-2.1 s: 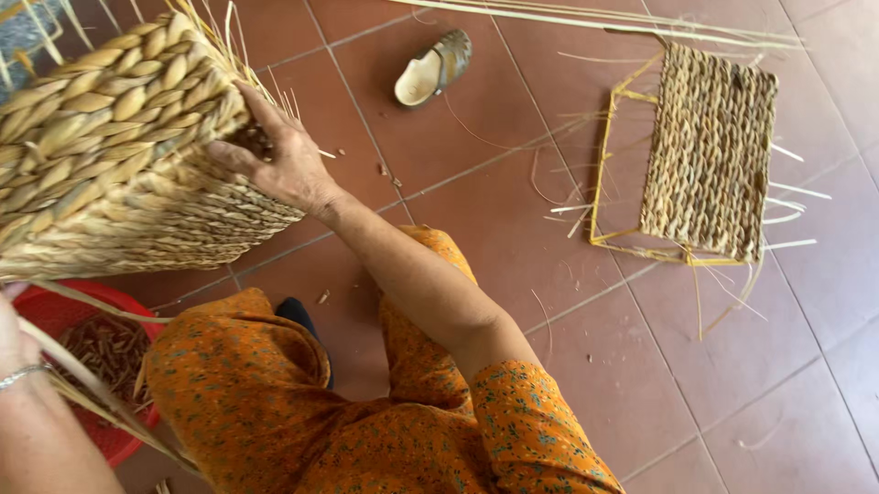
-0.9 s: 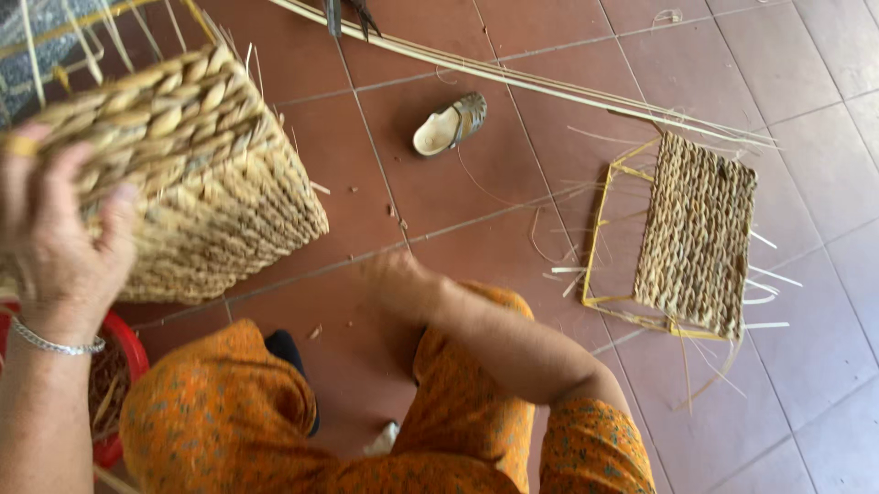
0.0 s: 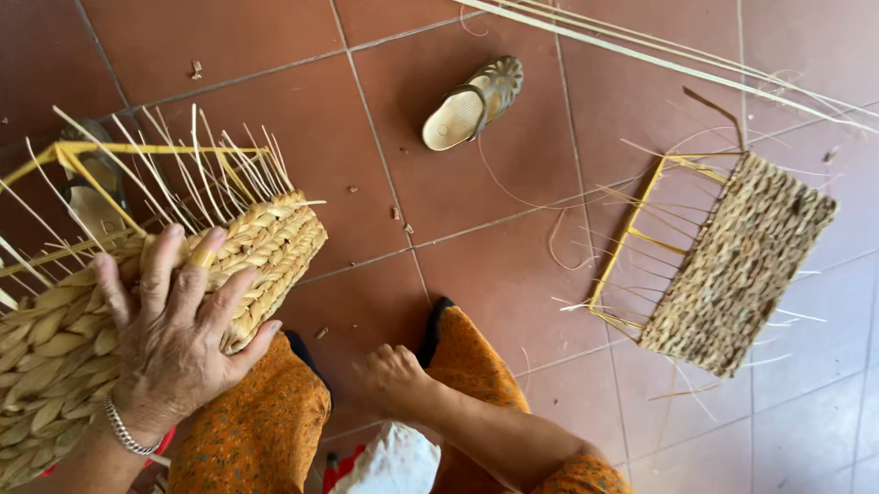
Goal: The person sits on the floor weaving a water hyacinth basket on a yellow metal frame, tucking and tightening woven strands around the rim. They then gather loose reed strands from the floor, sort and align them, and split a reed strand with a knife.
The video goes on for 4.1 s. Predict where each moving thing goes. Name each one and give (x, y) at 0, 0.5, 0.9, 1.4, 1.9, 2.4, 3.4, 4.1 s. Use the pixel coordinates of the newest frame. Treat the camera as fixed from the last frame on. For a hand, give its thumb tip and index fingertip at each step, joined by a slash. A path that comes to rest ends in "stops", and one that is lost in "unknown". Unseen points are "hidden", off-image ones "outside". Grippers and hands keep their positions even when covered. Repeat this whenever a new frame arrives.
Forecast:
large woven basket on yellow frame: (144, 302) (112, 324) (127, 328) (141, 323) (153, 315) (169, 297) (184, 281) (208, 270)
left hand: (275, 329)/(247, 274) (273, 319)/(239, 280) (313, 324)/(280, 260) (291, 328)/(288, 269) (279, 306)/(295, 252) (289, 263)/(293, 237) (130, 81)/(86, 153) (104, 98)/(76, 161)
right hand: (362, 384)/(358, 366) (404, 386)/(402, 379) (458, 366)/(454, 357) (436, 280)/(431, 273) (427, 231)/(422, 224) (389, 128)/(383, 127) outside outside

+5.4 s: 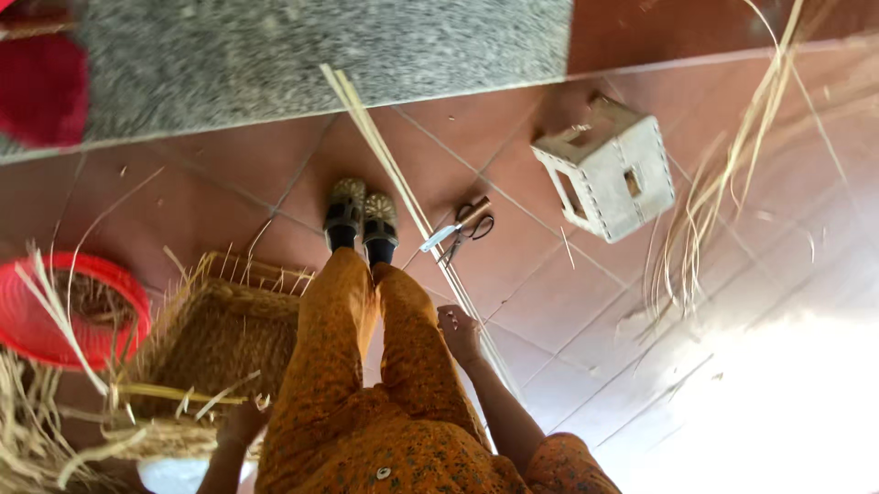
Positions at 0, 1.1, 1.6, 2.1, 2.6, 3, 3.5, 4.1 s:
large woven basket on yellow frame: (220, 350) (301, 334) stops
left hand: (288, 385)/(266, 387) (273, 290)/(266, 279) (488, 292)/(490, 281) (598, 352)/(595, 348) (589, 370)/(585, 367) (553, 341)/(548, 337) (635, 269)/(664, 272) (628, 279)/(664, 274)
right hand: (439, 305)/(437, 301) (433, 405)/(432, 396) (503, 411)/(496, 407) (519, 410)/(517, 405) (591, 385)/(590, 382) (556, 336)/(552, 332) (505, 290)/(511, 298) (506, 298)/(512, 299)

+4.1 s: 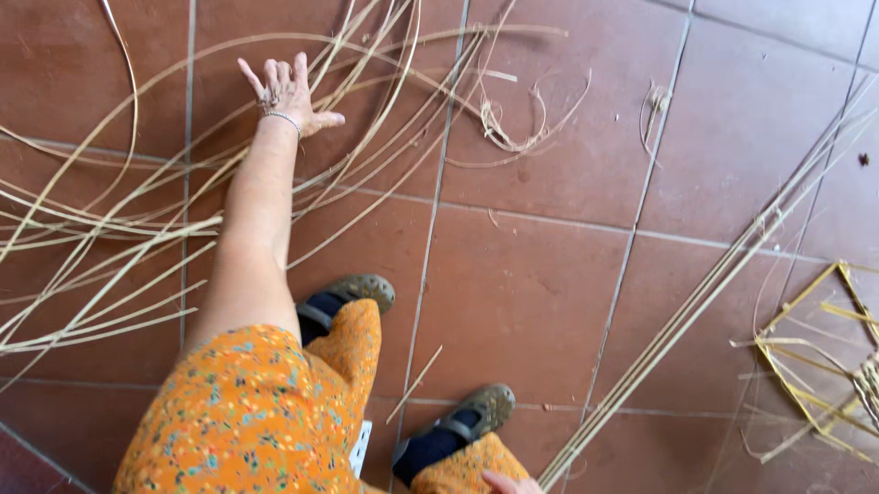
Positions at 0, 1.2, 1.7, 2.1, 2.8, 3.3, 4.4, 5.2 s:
bundle of loose curved reed strands: (220, 206) (275, 282) (309, 281) (330, 295) (369, 273) (381, 288) (368, 227) (350, 493)
left hand: (358, 123)/(299, 34) (155, 92)/(113, 65) (341, 185)/(338, 179) (339, 284)/(349, 275) (438, 268)/(420, 249) (431, 271)/(434, 267) (401, 230)/(395, 223) outside/(359, 479)
right hand: (479, 472)/(479, 454) (396, 191)/(401, 197) (404, 205)/(403, 207) (405, 224)/(409, 225) (384, 249)/(401, 214) (370, 312)/(399, 273) (479, 348)/(475, 337) outside

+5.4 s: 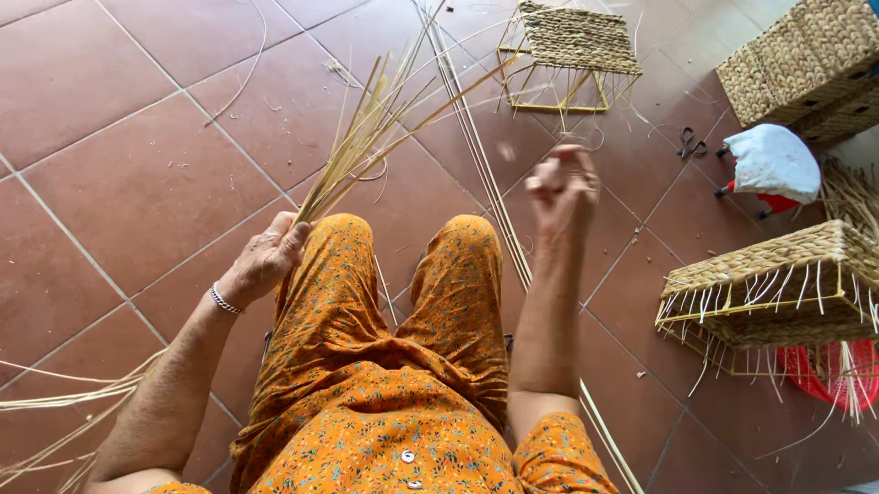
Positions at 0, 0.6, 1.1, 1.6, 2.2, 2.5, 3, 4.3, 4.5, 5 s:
bundle of loose curved reed strands: (302, 222) (324, 217) (325, 231) (336, 241) (346, 239) (346, 240) (361, 230) (373, 218) stops
left hand: (305, 228)/(306, 228) (333, 221)/(338, 223) (330, 243)/(340, 238) (338, 259)/(347, 252) (343, 264)/(350, 253) (334, 271)/(343, 265) (347, 230)/(357, 229) (356, 208)/(359, 211) (360, 214)/(361, 220) (362, 184)/(369, 187)
right hand: (570, 156)/(560, 159) (436, 181)/(437, 164) (465, 149)/(459, 142) (468, 145)/(458, 146) (552, 155)/(523, 126) (545, 152)/(528, 131) (484, 147)/(480, 138) (464, 163)/(467, 133) (455, 157)/(456, 136) (465, 157)/(452, 151)

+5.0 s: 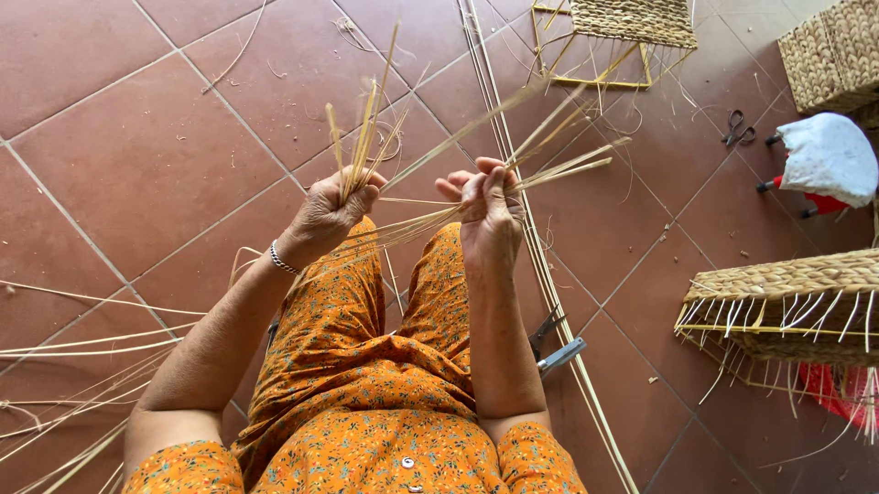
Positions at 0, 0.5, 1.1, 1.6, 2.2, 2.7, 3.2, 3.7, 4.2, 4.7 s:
left hand: (374, 192)/(381, 194) (377, 219)/(388, 220) (410, 176)/(405, 169) (407, 188)/(407, 185) (395, 209)/(407, 193) (386, 212)/(385, 210) (372, 216)/(378, 216) (387, 231)/(386, 215) (383, 202)/(395, 205) (388, 179)/(389, 182)
right hand: (495, 170)/(479, 163) (493, 164)/(474, 158) (454, 167)/(436, 154) (439, 175)/(433, 174) (457, 174)/(446, 159) (446, 176)/(438, 165) (457, 177)/(447, 167) stops

